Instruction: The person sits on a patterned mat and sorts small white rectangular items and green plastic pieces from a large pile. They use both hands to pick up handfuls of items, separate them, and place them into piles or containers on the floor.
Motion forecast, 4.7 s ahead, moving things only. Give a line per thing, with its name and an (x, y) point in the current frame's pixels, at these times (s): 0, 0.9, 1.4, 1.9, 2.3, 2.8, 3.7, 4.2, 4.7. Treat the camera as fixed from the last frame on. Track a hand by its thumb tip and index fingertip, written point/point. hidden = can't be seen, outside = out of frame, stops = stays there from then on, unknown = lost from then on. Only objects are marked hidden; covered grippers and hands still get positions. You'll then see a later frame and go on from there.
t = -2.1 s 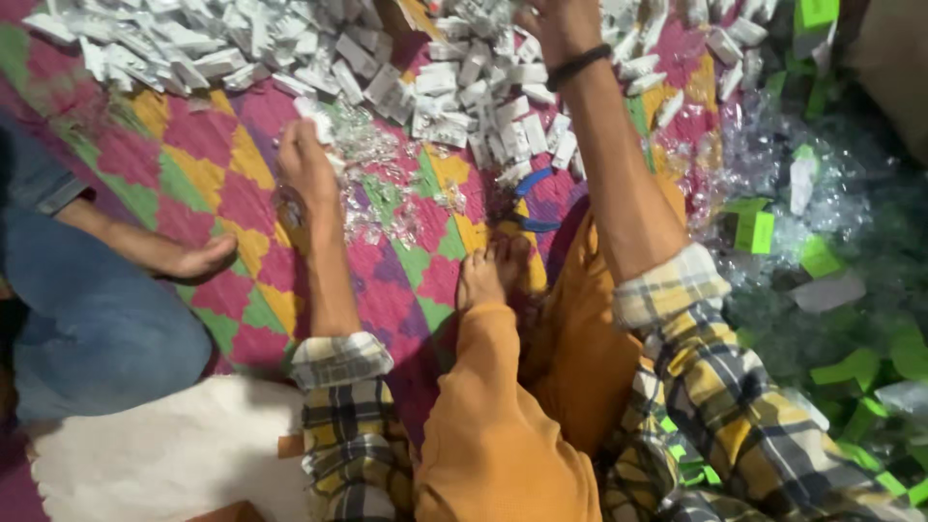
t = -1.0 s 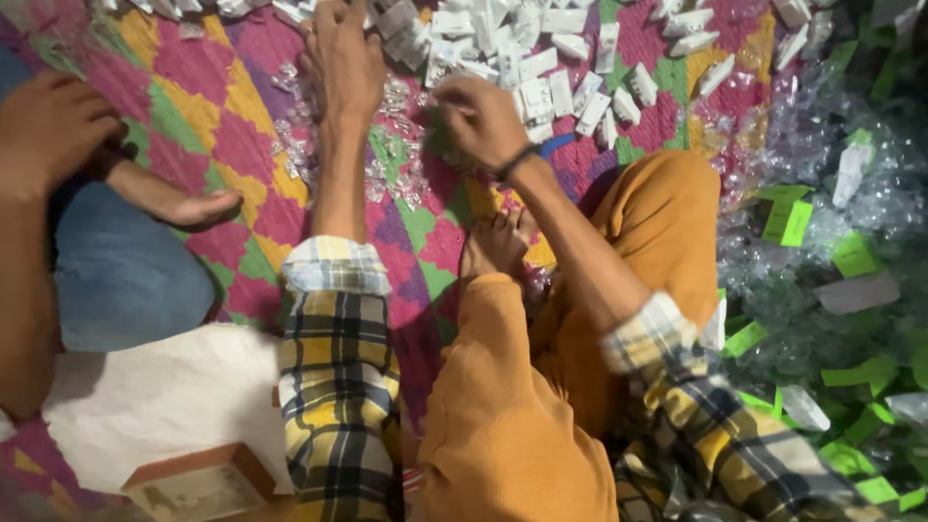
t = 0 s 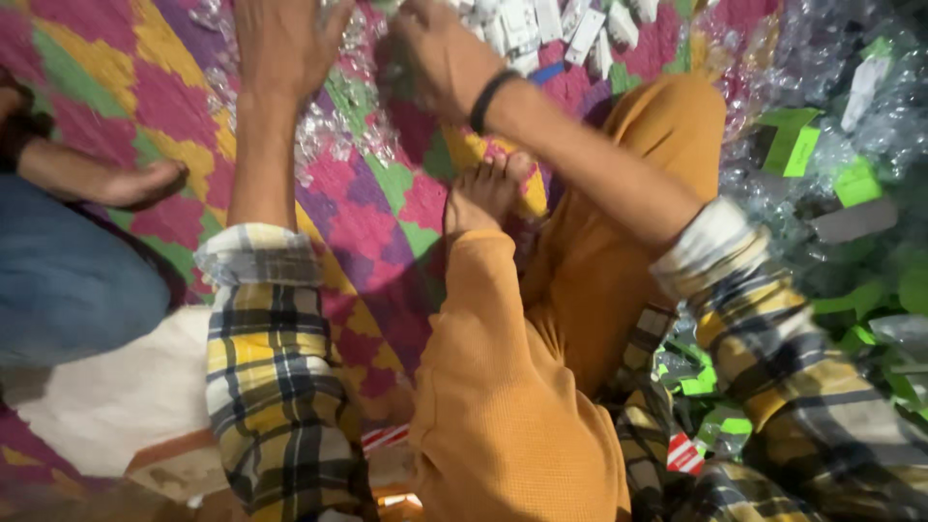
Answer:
bunch of small clear plastic pieces: (299, 107) (261, 83) (268, 97) (275, 82) (325, 77) (306, 70) (306, 70) (264, 62) (253, 101)
handful of white rectangular plastic pieces: outside outside (430, 16) (423, 7) outside outside outside outside outside
right hand: (420, 70)/(406, 33) (431, 54)/outside outside (449, 1)/outside (430, 17)/outside (433, 33)/(429, 11) (437, 6)/outside (384, 73)/outside (361, 90)/(339, 26)

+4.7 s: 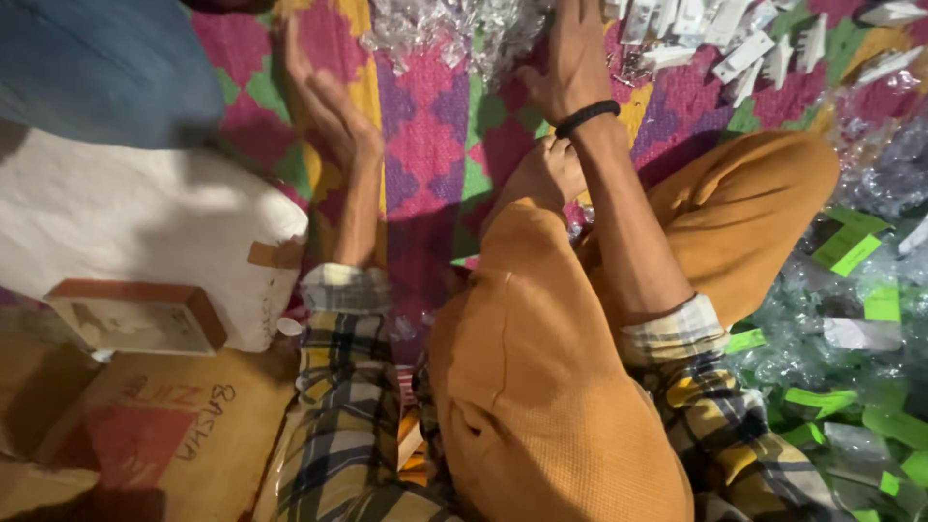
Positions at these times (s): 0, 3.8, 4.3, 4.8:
bunch of small clear plastic pieces: (447, 26) (489, 35) (477, 45) outside
left hand: (326, 74)/(299, 26) outside unknown
right hand: (526, 69)/(551, 3) (471, 94)/(507, 40) (470, 107)/(507, 37) unknown

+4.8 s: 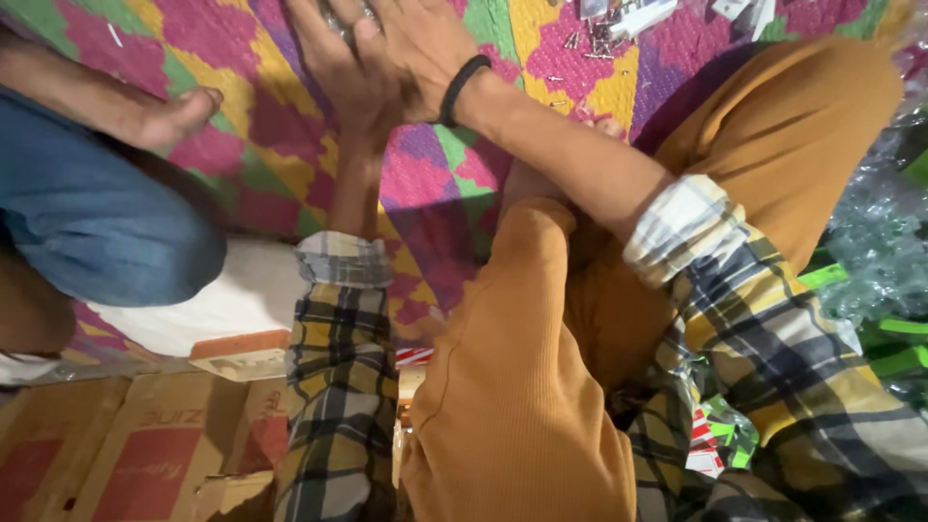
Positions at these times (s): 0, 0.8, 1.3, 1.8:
bunch of small clear plastic pieces: (345, 17) (336, 66) (331, 60) (349, 85)
left hand: (366, 16)/outside (338, 101)/(242, 51) (367, 77)/(277, 49) (373, 78)/(278, 60)

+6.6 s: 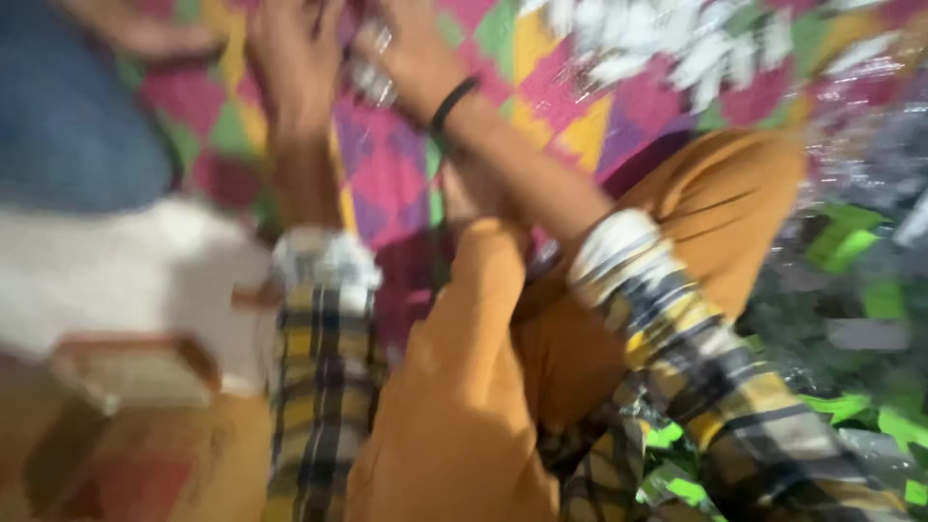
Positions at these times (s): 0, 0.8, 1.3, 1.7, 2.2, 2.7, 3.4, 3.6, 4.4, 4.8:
bunch of small clear plastic pieces: (373, 65) (359, 122) (351, 122) (353, 123) (358, 119) (464, 116) (472, 150) (529, 134) (613, 150) (610, 151)
left hand: (333, 22)/(324, 12) (333, 81)/(334, 63) (315, 89)/(302, 72) (309, 90)/(299, 74) (302, 83)/(291, 69) (303, 84)/(295, 74) (428, 127)/(440, 99) (442, 144)/(475, 120) (422, 170)/(425, 144) (408, 167)/(415, 154)
right hand: (347, 66)/(345, 20) (368, 108)/(346, 82) (366, 111)/(345, 89) (374, 116)/(350, 90) (363, 131)/(353, 93) (431, 116)/(435, 108) (449, 151)/(456, 137) (504, 132)/(506, 114) (589, 135)/(584, 134) (582, 134)/(576, 135)

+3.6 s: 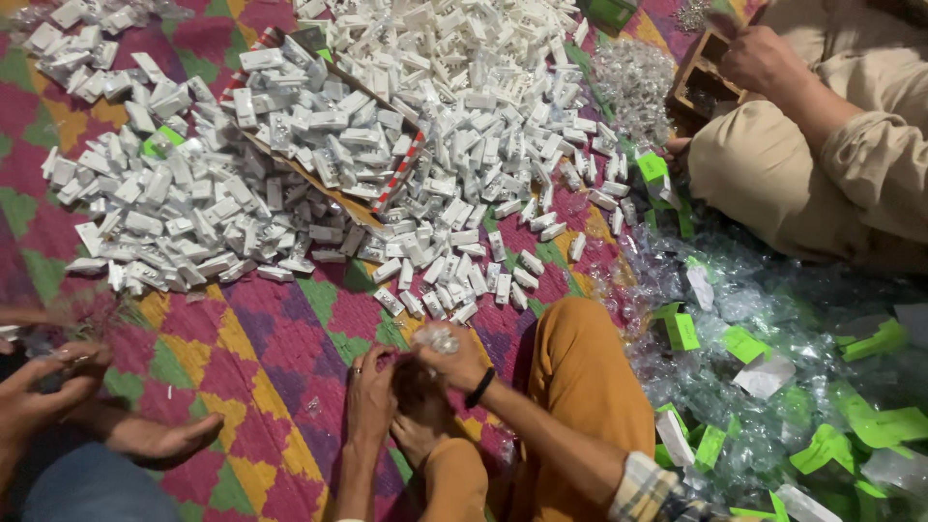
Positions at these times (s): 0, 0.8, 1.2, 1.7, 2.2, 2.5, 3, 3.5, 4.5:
bunch of small clear plastic pieces: (436, 341) (488, 320) (486, 321) (485, 323) (481, 321) (480, 319) (480, 320) (490, 317) (488, 324)
few tiny clear plastic bits: hidden hidden hidden hidden (393, 405) (415, 430) (419, 421) hidden hidden
left hand: (387, 378)/(399, 352) (383, 404)/(377, 386) (375, 409)/(375, 397) (363, 412)/(361, 405) (388, 399)/(384, 393) (411, 399)/(409, 393) (422, 404)/(423, 400) (418, 380)/(408, 377) (419, 379)/(411, 378)
right hand: (421, 349)/(417, 339) (468, 321)/(467, 322) (463, 323)/(462, 325) (462, 326)/(462, 329) (458, 323)/(459, 328) (457, 322)/(459, 327) (457, 322)/(457, 327) (469, 323)/(467, 324) (465, 325)/(465, 327)

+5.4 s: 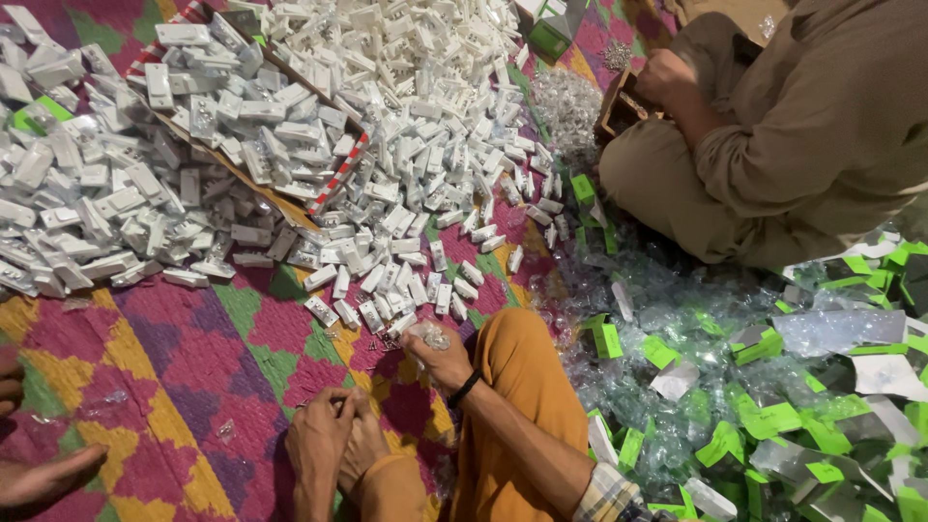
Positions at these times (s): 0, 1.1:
bunch of small clear plastic pieces: (431, 336) (442, 318)
right hand: (406, 339)/(405, 340) (437, 315)/(428, 320)

